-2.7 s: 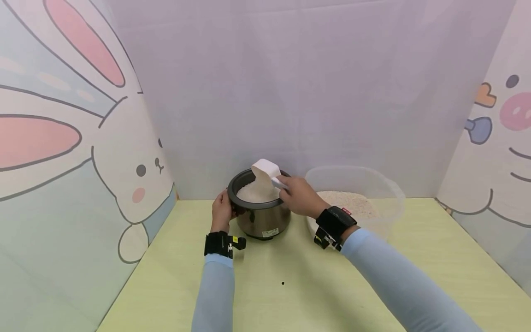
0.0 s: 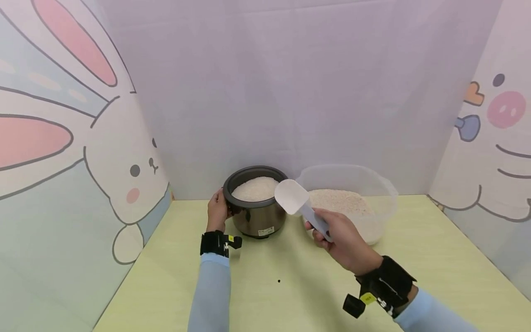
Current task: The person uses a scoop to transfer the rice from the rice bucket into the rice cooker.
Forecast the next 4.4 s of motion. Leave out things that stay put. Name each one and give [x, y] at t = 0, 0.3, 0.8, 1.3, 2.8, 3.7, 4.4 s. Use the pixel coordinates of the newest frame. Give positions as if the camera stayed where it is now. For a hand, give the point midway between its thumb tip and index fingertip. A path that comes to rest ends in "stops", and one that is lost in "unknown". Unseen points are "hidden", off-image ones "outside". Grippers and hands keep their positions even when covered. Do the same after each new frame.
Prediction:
white plastic rice scoop: [298, 203] [301, 215] [299, 228] [298, 230] [295, 237] [294, 238] hidden
right hand: [315, 210] [314, 227] [309, 237] [304, 239] [298, 254] [300, 266] unknown

